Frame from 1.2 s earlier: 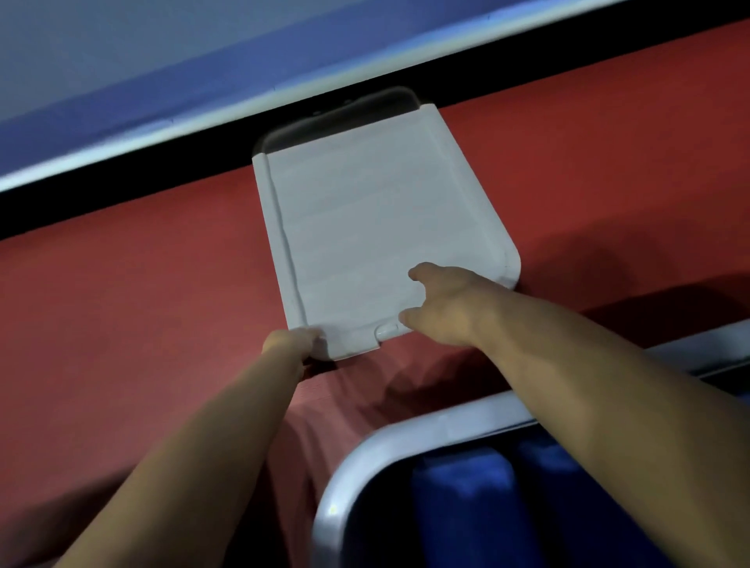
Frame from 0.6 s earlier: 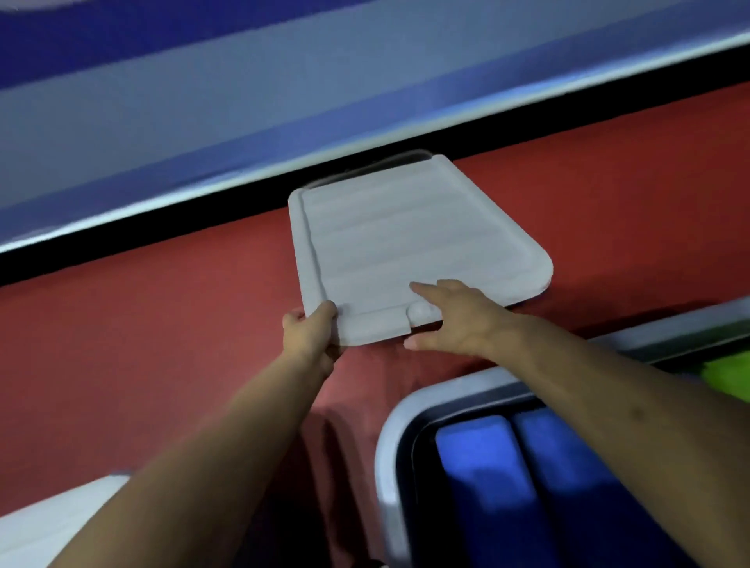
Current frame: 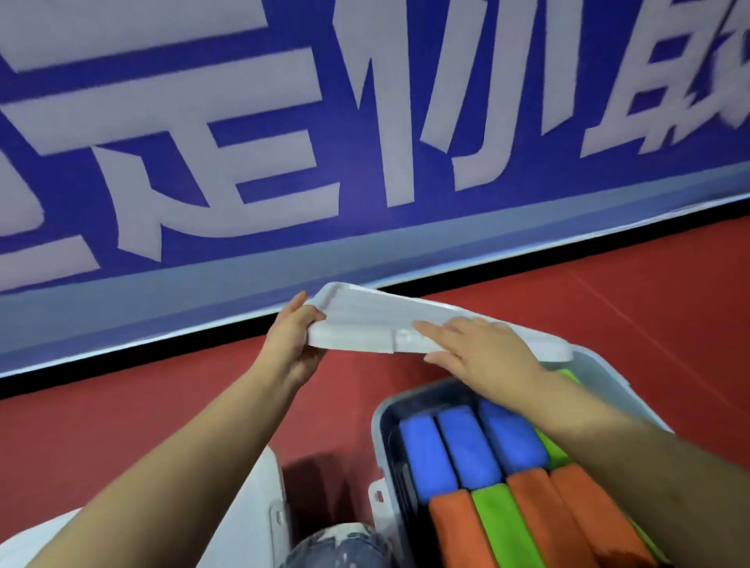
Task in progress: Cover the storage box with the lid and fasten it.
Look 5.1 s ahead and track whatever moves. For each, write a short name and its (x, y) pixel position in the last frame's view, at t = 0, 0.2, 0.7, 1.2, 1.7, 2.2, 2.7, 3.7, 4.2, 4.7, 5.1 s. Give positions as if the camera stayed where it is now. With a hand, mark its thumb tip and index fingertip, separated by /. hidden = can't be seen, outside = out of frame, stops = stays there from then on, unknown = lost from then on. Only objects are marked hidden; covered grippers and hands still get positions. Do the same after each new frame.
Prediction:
white plastic lid: (422, 322) (479, 344) (595, 529) (577, 476) (640, 523) (543, 482) (548, 483) (547, 485) (518, 483) (526, 473) (528, 472)
left hand: (321, 318)/(311, 292) (329, 332)/(328, 288) (420, 441)/(423, 433) (395, 421)/(405, 409) (483, 479)/(487, 477) (406, 460)/(398, 451) (419, 512)/(385, 509) (411, 510)/(386, 511) (507, 502)/(482, 467) (558, 533)/(514, 464) (561, 538)/(517, 466)
right hand: (426, 354)/(412, 319) (489, 434)/(476, 376) outside outside/(519, 553) outside/(517, 558) outside/(520, 551) outside outside (679, 468)/(689, 443) (673, 448)/(697, 438) (679, 455)/(683, 421)

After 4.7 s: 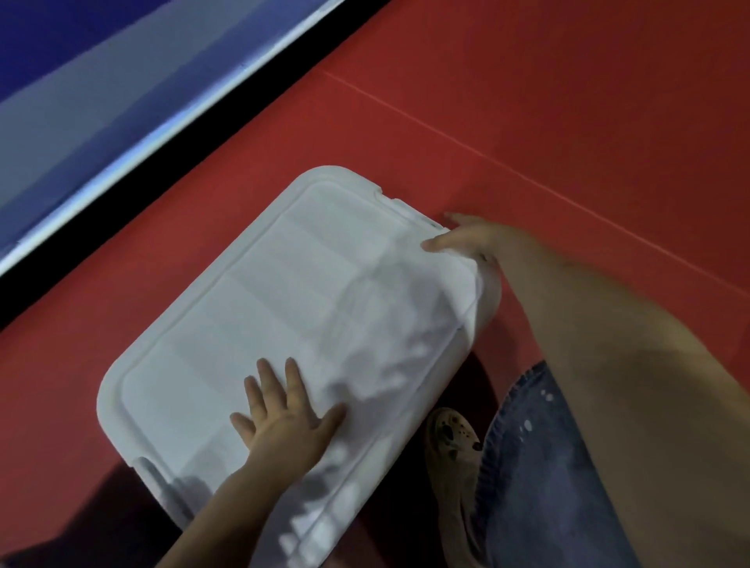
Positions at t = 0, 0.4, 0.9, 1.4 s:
white plastic lid: (299, 357) (300, 355) (313, 356) (175, 419)
gray storage box with colored blocks: (316, 381) (316, 381) (324, 379) (208, 432)
left hand: (341, 398)/(285, 356) (345, 401)/(289, 356) (336, 523)/(314, 454) outside
right hand: (419, 244)/(444, 217) (428, 247)/(428, 208) (434, 267)/(476, 229) (326, 361)/(356, 289)

